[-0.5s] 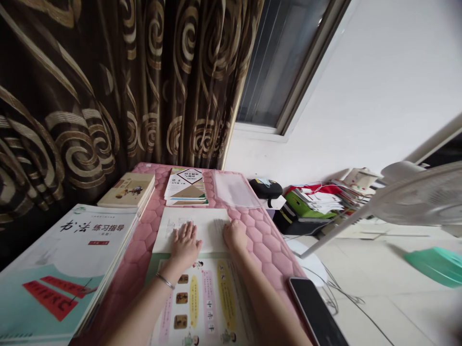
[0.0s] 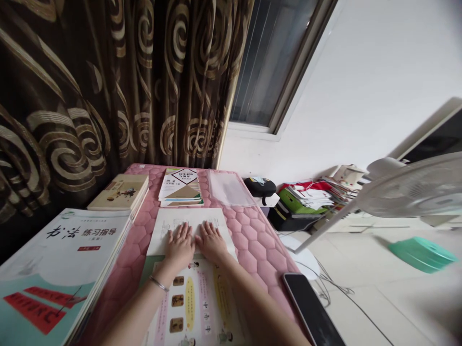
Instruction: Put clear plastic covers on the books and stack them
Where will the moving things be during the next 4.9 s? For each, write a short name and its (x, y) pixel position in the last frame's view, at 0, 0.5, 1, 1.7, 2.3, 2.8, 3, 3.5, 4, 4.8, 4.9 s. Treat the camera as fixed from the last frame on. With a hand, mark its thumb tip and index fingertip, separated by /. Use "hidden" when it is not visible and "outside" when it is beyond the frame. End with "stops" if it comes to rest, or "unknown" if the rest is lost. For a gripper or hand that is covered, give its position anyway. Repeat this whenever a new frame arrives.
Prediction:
left hand: (191, 241)/(192, 227) (173, 232)/(165, 224) (190, 222)/(186, 211) (183, 221)/(184, 210) (165, 220)/(161, 211) (205, 223)/(205, 213) (189, 222)/(189, 212) (176, 221)/(178, 212) (177, 220)/(177, 210) (187, 220)/(187, 211) (180, 220)/(181, 210)
right hand: (196, 236)/(201, 225) (210, 237)/(217, 226) (210, 237)/(217, 226) (187, 218)/(191, 210) (210, 218)/(216, 210) (210, 219)/(215, 210) (210, 219)/(215, 210) (182, 219)/(186, 210) (209, 217)/(213, 209) stops

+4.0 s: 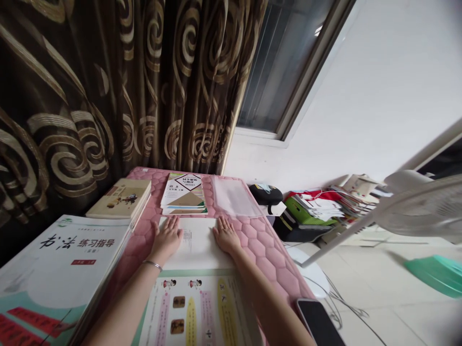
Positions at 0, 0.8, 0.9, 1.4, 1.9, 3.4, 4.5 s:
open textbook with clear plastic cover: (193, 271) (193, 271) (193, 271) (193, 271) (193, 271) (193, 271) (197, 285)
left hand: (179, 230)/(179, 219) (190, 230)/(190, 219) (182, 229)/(183, 218) (181, 230)/(182, 219) (175, 249)/(174, 237) outside/(211, 321) (174, 267)/(169, 252)
right hand: (213, 228)/(217, 219) (214, 229)/(219, 219) (214, 229)/(220, 219) (197, 229)/(203, 219) (215, 229)/(217, 218) (191, 244)/(196, 230) (162, 226)/(170, 222)

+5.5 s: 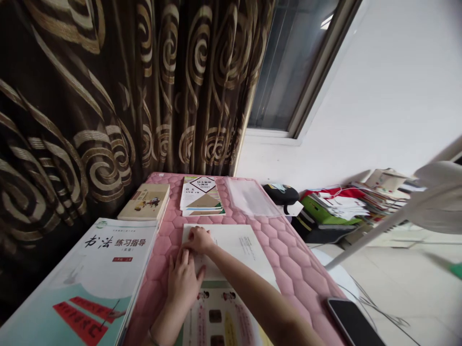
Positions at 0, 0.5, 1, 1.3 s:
left hand: (199, 264)/(194, 252) (199, 265)/(193, 253) (199, 263)/(192, 251) (227, 263)/(222, 250)
right hand: (182, 246)/(189, 239) (184, 224)/(188, 221) (229, 259)/(226, 244) (240, 253)/(233, 245)

